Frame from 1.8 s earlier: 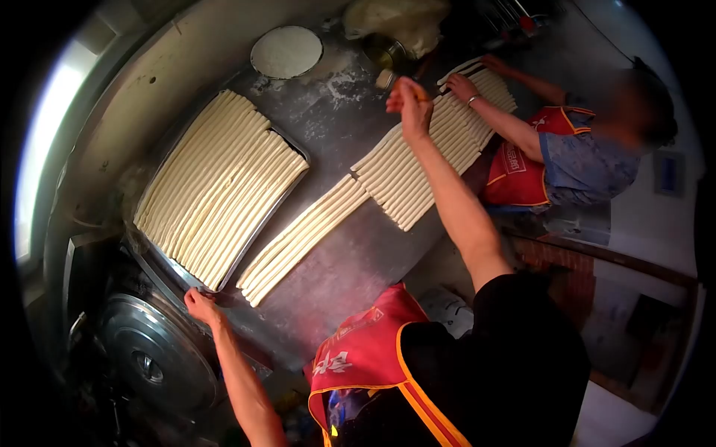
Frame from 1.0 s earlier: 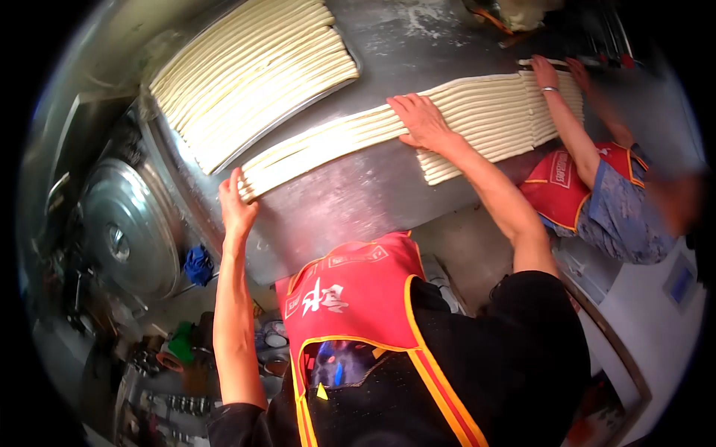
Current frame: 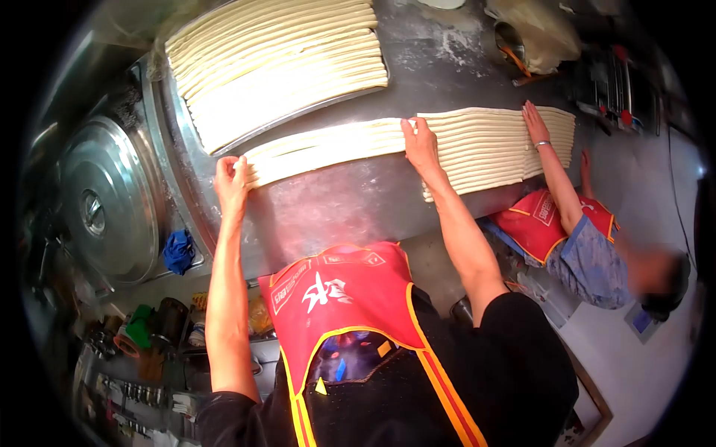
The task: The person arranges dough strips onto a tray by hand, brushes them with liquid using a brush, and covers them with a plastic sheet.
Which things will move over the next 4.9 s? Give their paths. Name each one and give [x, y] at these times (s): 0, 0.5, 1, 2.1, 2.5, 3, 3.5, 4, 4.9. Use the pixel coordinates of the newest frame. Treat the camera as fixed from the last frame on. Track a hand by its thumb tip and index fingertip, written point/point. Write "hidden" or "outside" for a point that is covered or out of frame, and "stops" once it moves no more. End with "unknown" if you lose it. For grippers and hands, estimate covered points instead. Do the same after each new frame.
bunch of long dough strips: [327, 146] [330, 146] [312, 127] [289, 93] [291, 94] [303, 85] [285, 92] [278, 95] [293, 90]
left hand: [242, 158]/[240, 162] [250, 161]/[242, 159] [218, 169]/[209, 160] [238, 123]/[215, 95] [268, 121]/[255, 82] [234, 111]/[221, 88] [193, 125]/[190, 111] [186, 132]/[177, 119] [190, 120]/[188, 116]
right hand: [404, 122]/[409, 122] [404, 119]/[409, 117] [402, 82]/[411, 72] [338, 69]/[354, 36] [306, 107]/[297, 65] [358, 58]/[371, 36] [380, 60]/[388, 49] [372, 52]/[377, 37] [201, 124]/[208, 112]

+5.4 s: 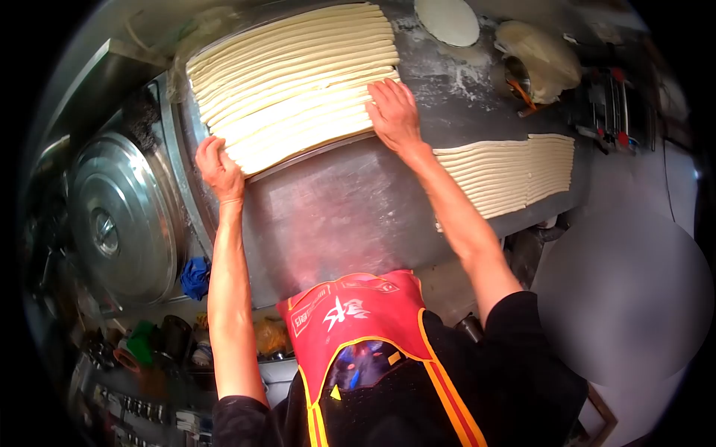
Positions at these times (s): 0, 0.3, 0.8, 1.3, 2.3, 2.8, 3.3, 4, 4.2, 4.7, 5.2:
bunch of long dough strips: hidden hidden hidden hidden [481, 206] [481, 204] [485, 204] [485, 208] [485, 204] [472, 231] [349, 227]
metal tray of dough strips: [296, 87] [296, 87] [299, 87] [300, 99] [335, 198] stops
left hand: [219, 151]/[222, 141] [219, 150]/[216, 147] [204, 142]/[211, 147] [225, 170]/[237, 162] [396, 271]/[397, 274] [438, 218]/[430, 213] [442, 216]/[436, 218] [454, 226]/[447, 215] [455, 225]/[451, 214] [434, 277]/[426, 271] [326, 297]/[313, 297]
right hand: [376, 96]/[379, 83] [393, 97]/[400, 82] [414, 106]/[403, 108] [374, 181]/[368, 176] [518, 221]/[520, 213] [524, 202]/[528, 193] [522, 210]/[524, 200] [523, 208]/[524, 194] [521, 202]/[520, 191] [530, 193]/[527, 181] [380, 158]/[368, 145]

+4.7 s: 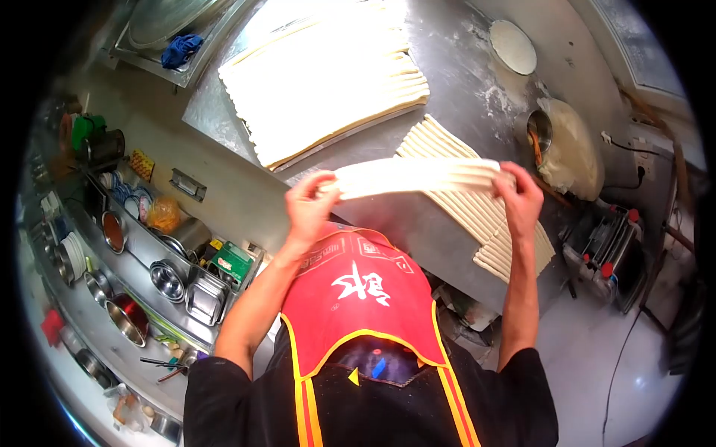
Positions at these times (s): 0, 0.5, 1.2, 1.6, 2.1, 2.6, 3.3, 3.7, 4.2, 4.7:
bunch of long dough strips: [412, 175] [311, 86] [322, 93] [322, 92] [323, 100] hidden hidden hidden hidden hidden
bunch of long dough strips: hidden hidden hidden hidden hidden [448, 195] [454, 201] [456, 201] [457, 202] [451, 219]
left hand: [339, 190]/[335, 174] [235, 132]/[227, 123] [240, 125]/[234, 118] [240, 123]/[235, 119] [243, 123]/[239, 116] [401, 163]/[396, 152] [405, 155]/[399, 155] [407, 158]/[402, 149] [411, 174]/[414, 158] [385, 212]/[387, 199]
right hand: [497, 179]/[501, 165] [384, 48]/[383, 40] [407, 55]/[416, 44] [410, 51]/[414, 43] [403, 48]/[403, 42] [463, 223]/[457, 224] [454, 252]/[449, 251] [455, 251]/[449, 251] [455, 251]/[450, 251] [474, 254]/[479, 250]

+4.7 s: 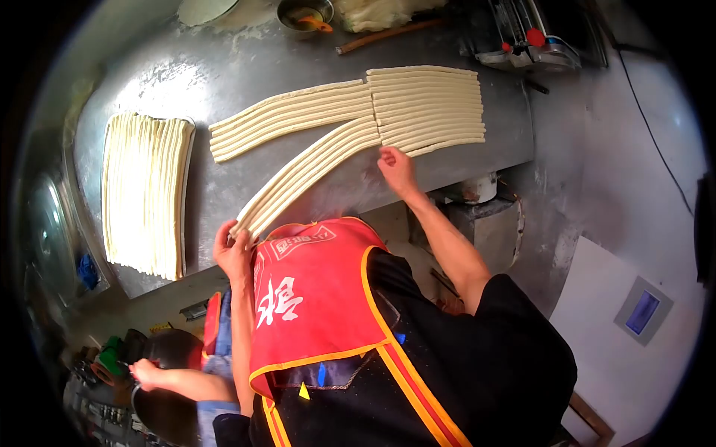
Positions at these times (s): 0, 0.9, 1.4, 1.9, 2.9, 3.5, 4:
bunch of long dough strips: [302, 170] [301, 171] [302, 172] [294, 173] [126, 203] [133, 195] [132, 205]
left hand: [244, 231]/[236, 221] [241, 217]/[232, 204] [241, 219]/[231, 204] [235, 223]/[229, 212] [128, 270]/[119, 268] [135, 271]/[131, 272] [130, 271]/[127, 270]
right hand: [379, 161]/[381, 152] [374, 149]/[361, 123] [362, 143]/[360, 136] [309, 117]/[315, 108] [109, 133]/[113, 123] [126, 119]/[130, 111] [118, 125]/[117, 120]

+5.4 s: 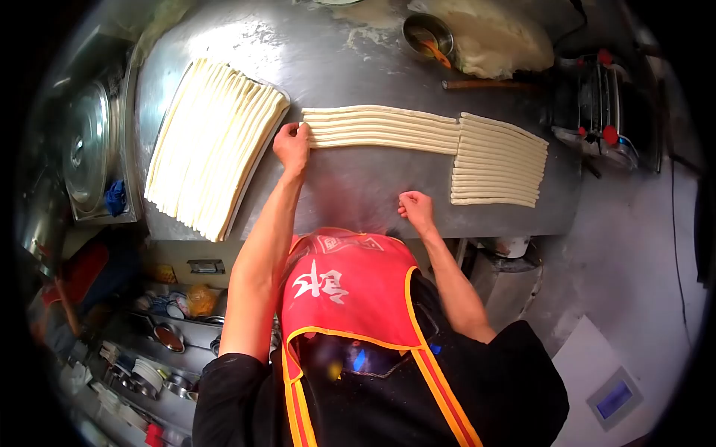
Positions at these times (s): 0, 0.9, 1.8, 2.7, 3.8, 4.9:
bunch of long dough strips: [380, 132] [379, 130] [353, 179] [347, 164] [206, 125] [207, 126]
left hand: [304, 124]/[299, 126] [316, 137]/[311, 125] [284, 215]/[279, 206] [250, 233]/[246, 222] [146, 205]/[141, 203] [165, 128]/[158, 116]
right hand: [402, 196]/[399, 198] [405, 187]/[405, 196] [427, 173]/[422, 145] [362, 128]/[354, 111] [195, 59]/[198, 47] [174, 101]/[166, 100]

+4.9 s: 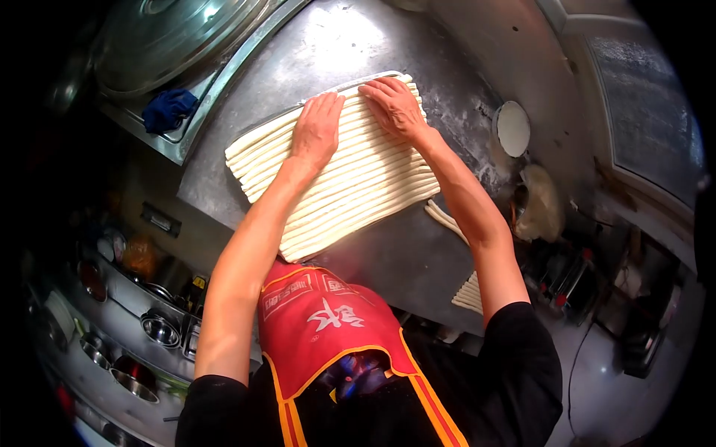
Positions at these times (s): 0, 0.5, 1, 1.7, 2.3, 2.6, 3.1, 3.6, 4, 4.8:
orange-handled pastry brush: [515, 212] [515, 212] [515, 212] [515, 212] [515, 212] [515, 212] [515, 212] [521, 213] [525, 208] [364, 191]
left hand: [338, 117]/[341, 96] [332, 122]/[335, 98] [264, 141]/[260, 125] [238, 151]/[238, 137] [331, 120]/[333, 98] [329, 123]/[331, 100] [213, 184]/[205, 174] [263, 222]/[266, 217] [258, 218]/[261, 207] [259, 221]/[267, 212]
right hand: [369, 102]/[363, 89] [347, 110]/[341, 91] [392, 89]/[396, 77] [417, 82]/[413, 79] [352, 109]/[347, 97] [354, 110]/[348, 95] [452, 142]/[456, 133] [525, 214]/[522, 216] [531, 207]/[527, 207] [378, 187]/[369, 189]

